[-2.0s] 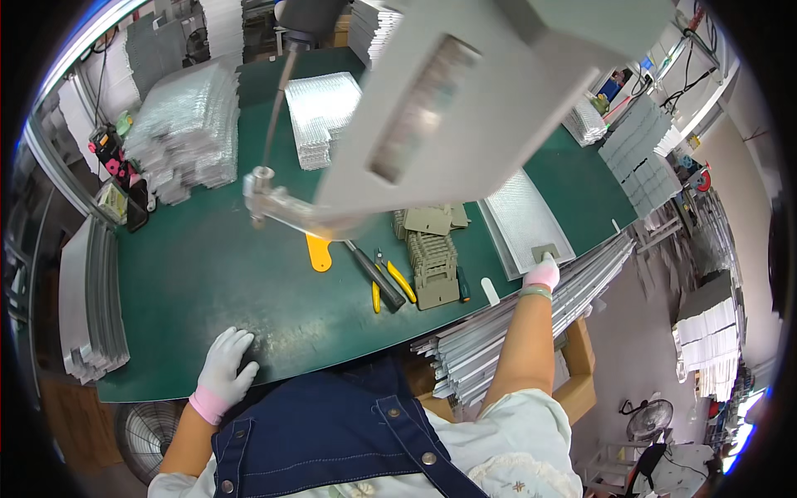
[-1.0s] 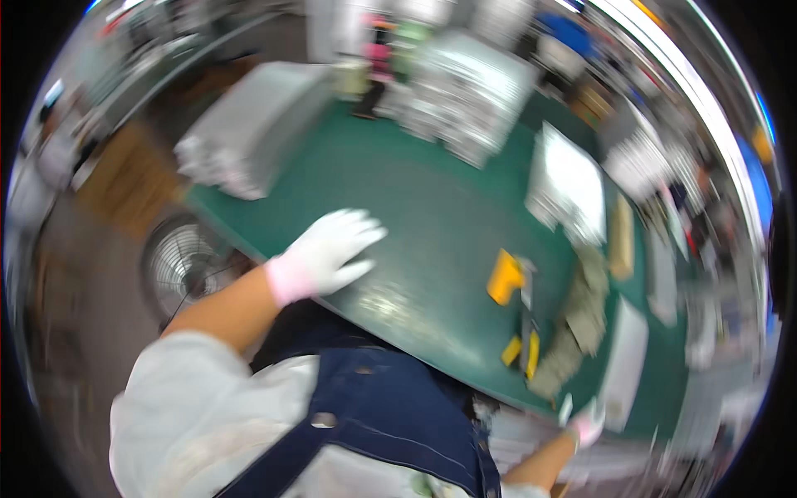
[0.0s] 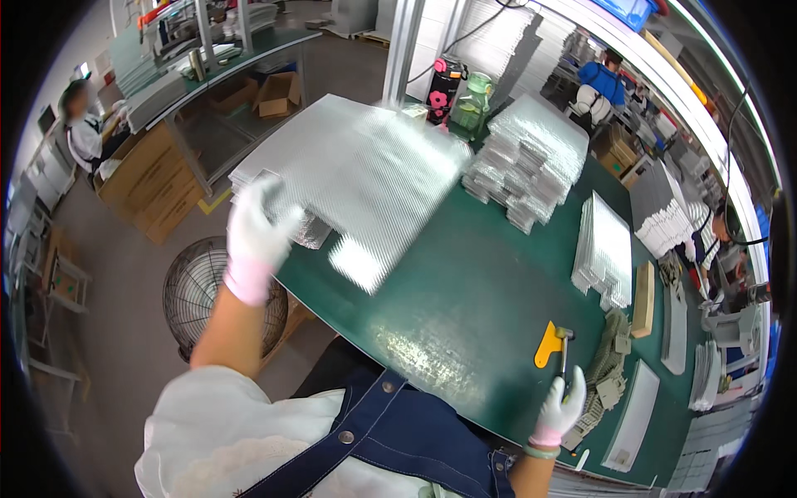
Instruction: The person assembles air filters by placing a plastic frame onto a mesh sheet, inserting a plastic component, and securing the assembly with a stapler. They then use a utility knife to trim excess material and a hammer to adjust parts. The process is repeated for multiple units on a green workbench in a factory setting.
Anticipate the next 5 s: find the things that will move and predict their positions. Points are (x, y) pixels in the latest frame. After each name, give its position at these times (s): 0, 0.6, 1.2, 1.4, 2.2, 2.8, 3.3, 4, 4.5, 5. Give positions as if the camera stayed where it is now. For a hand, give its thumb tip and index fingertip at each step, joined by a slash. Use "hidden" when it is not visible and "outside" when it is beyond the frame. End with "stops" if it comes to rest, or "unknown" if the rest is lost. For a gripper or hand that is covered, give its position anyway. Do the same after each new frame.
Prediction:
notched metal mesh sheet: (361, 181) (472, 291) (450, 292) (450, 289) (472, 315) (472, 315) (472, 315) hidden hidden hidden
notched metal mesh sheet: hidden hidden (355, 126) (309, 151) stops
notched metal mesh sheet: (543, 132) (543, 132) (543, 132) (543, 132) (547, 133) (575, 82) (497, 285) (477, 314) stops
left hand: (294, 213)/(275, 181) (408, 304)/(395, 279) (255, 163)/(240, 134) (246, 206)/(237, 186) (530, 116)/(508, 106) (545, 74)/(536, 54) (458, 300)/(446, 262) (438, 326)/(430, 296) (433, 325)/(429, 299) (432, 324)/(426, 298)
right hand: (561, 382)/(577, 370) (502, 341)/(507, 323) (424, 321)/(444, 275) (435, 350)/(455, 315) (575, 158)/(588, 164) (614, 147)/(613, 142) (527, 344)/(544, 333) (481, 375)/(507, 368) stops

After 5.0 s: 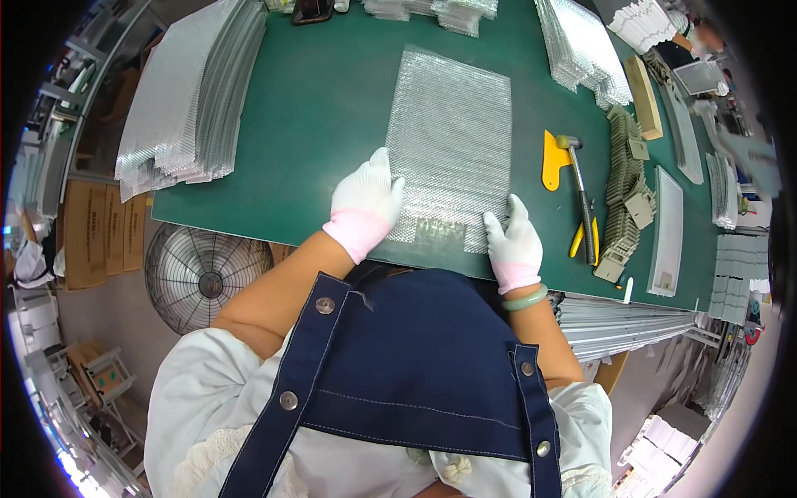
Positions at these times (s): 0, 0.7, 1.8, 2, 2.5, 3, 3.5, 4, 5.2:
notched metal mesh sheet: (451, 144) (451, 141) (460, 127) (482, 166) hidden hidden hidden hidden hidden
notched metal mesh sheet: (588, 44) (588, 44) outside (356, 33) (466, 138) (453, 146) (453, 145) (452, 147) (449, 183)
left hand: (401, 180)/(381, 152) (415, 187)/(405, 156) (480, 178)/(461, 103) (473, 129)/(468, 59) (424, 177)/(383, 137) (414, 182)/(382, 160) (406, 178)/(371, 160) (413, 193)/(400, 178) (403, 247)/(413, 259)
right hand: (489, 216)/(513, 195) (519, 130)/(522, 138) (621, 121)/(644, 110) (549, 258)/(613, 174) (494, 210)/(532, 188) (479, 209)/(517, 189) (479, 207)/(518, 190) (475, 210)/(506, 198) (541, 287)/(538, 272)

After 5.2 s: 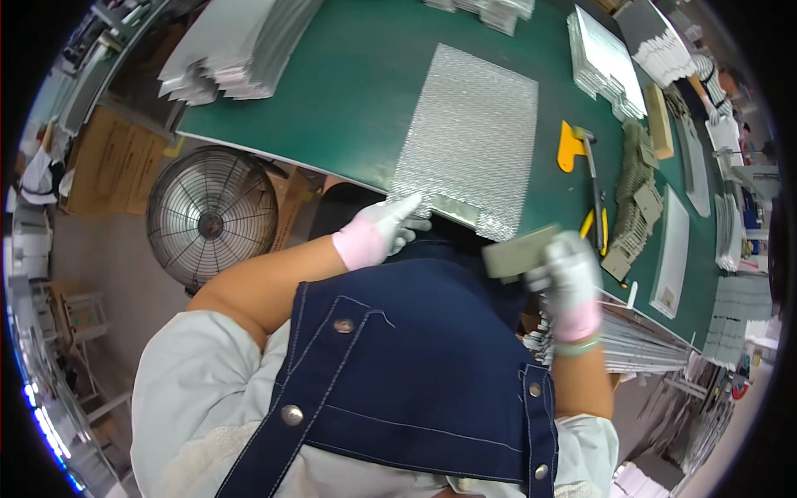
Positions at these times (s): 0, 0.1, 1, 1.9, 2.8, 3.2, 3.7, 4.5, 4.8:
notched metal mesh sheet: (471, 139) (474, 140) (466, 142) (463, 141) (473, 149) (488, 144) (483, 157) (475, 153) (486, 125)
olive plastic latch piece: (518, 254) (466, 257) (447, 230) (443, 227) (446, 222) (465, 224) (472, 237) (461, 243) (472, 192)
left hand: (418, 194)/(424, 215) (421, 193)/(424, 210) (413, 200)/(413, 213) (426, 228)/(419, 237) (426, 218)/(426, 224) (480, 189)/(505, 162) (477, 209)/(502, 189) (457, 242)/(495, 212) (464, 214)/(498, 182)
right hand: (552, 246)/(549, 237) (493, 256)/(476, 252) (467, 243)/(461, 238) (475, 233)/(463, 230) (482, 234)/(472, 232) (465, 241)/(447, 244) (475, 231)/(456, 237) (506, 286)/(505, 284) (584, 340)/(587, 350)

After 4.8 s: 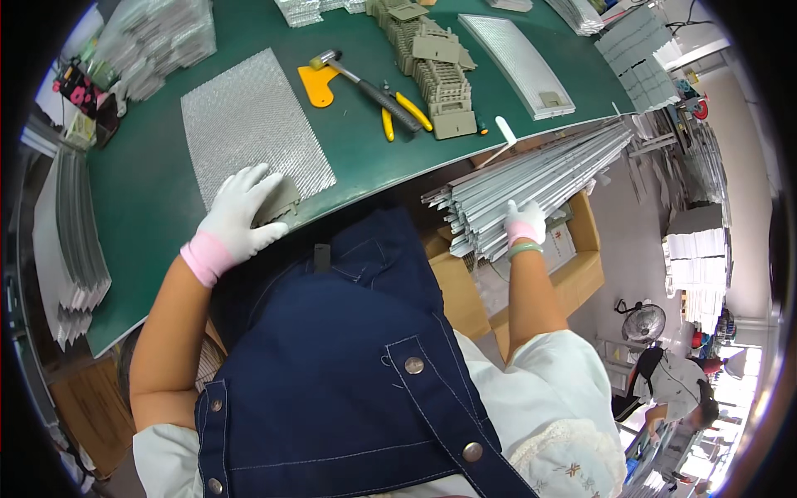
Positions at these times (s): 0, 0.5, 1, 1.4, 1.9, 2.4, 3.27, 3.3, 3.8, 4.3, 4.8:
notched metal mesh sheet: (253, 137) (259, 128) (251, 146) (251, 146) (251, 146) (251, 146) (249, 172) (249, 171) (245, 170) (243, 178) (242, 182)
olive plastic latch piece: (281, 199) (295, 202) (285, 207) (277, 210) (277, 210) (277, 210) (279, 243) (279, 243) (276, 243) (281, 247) (279, 251)
bendable aluminium frame strip: hidden (541, 223) (373, 187) (289, 343) (306, 260) (300, 297) (301, 288) stops
left hand: (276, 229)/(277, 178) (310, 228)/(301, 177) (240, 191)/(301, 189) (166, 208)/(170, 206) (216, 223)/(210, 218) (229, 272)/(240, 271) (233, 276)/(241, 270) (232, 275)/(241, 268) (228, 274)/(229, 254) (232, 271)/(236, 253) (239, 284)/(245, 294)
right hand: (513, 204)/(526, 209) (529, 230)/(533, 241) (515, 169)/(490, 165) (373, 227)/(407, 129) (328, 157)/(327, 141) (336, 221)/(345, 194) (341, 218)/(341, 226) (341, 218)/(341, 225) (330, 215)/(330, 215) stops

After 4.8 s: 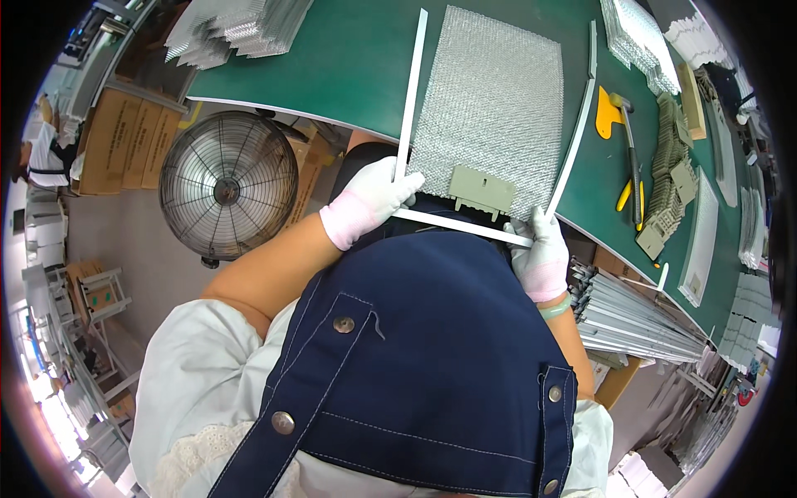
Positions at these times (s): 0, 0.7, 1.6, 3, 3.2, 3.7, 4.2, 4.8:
olive plastic latch piece: (482, 190) (477, 192) (471, 186) (469, 195) (471, 196) (471, 193) (464, 187) (466, 196)
bendable aluminium frame strip: (463, 227) (458, 225) (459, 217) (457, 218) (459, 217) (458, 213) (451, 207) (458, 217)
left hand: (421, 178)/(412, 188) (417, 179)/(428, 179) (411, 149)/(413, 142) (425, 152)/(438, 146) (426, 153)/(435, 147) (433, 167)/(440, 160) (428, 155)/(436, 152) (408, 154)/(415, 158)
right hand: (542, 208)/(533, 207) (535, 209)/(525, 208) (527, 209)/(521, 204) (524, 203)/(511, 196) (522, 202)/(512, 192) (513, 212)/(500, 210) (499, 213)/(490, 220) (529, 210)/(520, 208)

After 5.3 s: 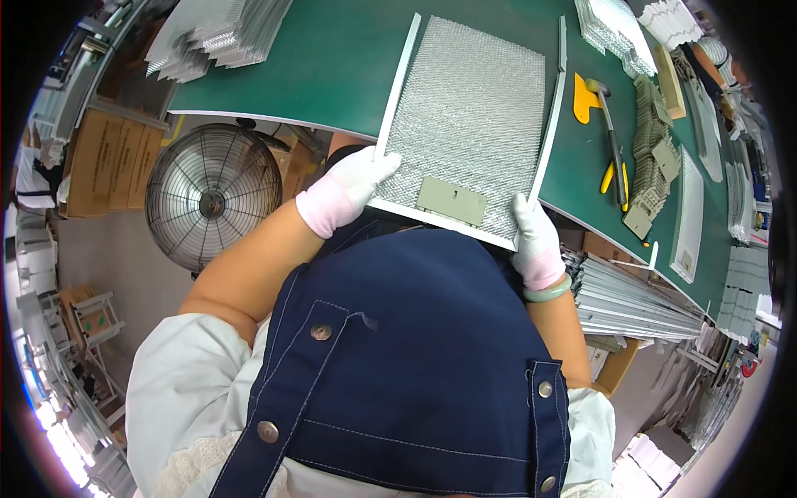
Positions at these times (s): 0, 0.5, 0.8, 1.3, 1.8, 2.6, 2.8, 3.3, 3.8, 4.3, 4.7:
notched metal mesh sheet: (471, 122) (478, 130) (477, 129) (497, 103) (516, 83) (488, 195) (486, 192) (484, 186) (468, 195) (536, 167) (560, 60)
olive plastic latch piece: (452, 200) (462, 206) (458, 217) (466, 211) (508, 220) (607, 289) (613, 288) (605, 270) (591, 287) (584, 299) (371, 148)
bendable aluminium frame strip: (442, 223) (448, 229) (444, 239) (450, 236) (500, 244) (621, 303) (620, 310) (610, 297) (597, 311) (584, 317) (354, 172)
left hand: (398, 153)/(412, 160) (410, 141)/(419, 149) (410, 132)/(422, 143) (437, 79)/(450, 79) (447, 16)/(469, 20) (590, 176)/(594, 139) (589, 169)/(589, 147) (525, 103)/(499, 75) (470, 89)/(435, 66) (413, 246)/(418, 207) outside
right hand: (518, 196)/(505, 182) (541, 183)/(531, 182) (533, 188)/(521, 184) (548, 189)/(535, 167) (585, 181)/(574, 147) (625, 211)/(612, 182) (620, 164)/(622, 164) (594, 150)/(601, 157) (536, 120)/(559, 132) (626, 158)/(618, 170) (549, 217)/(523, 216)

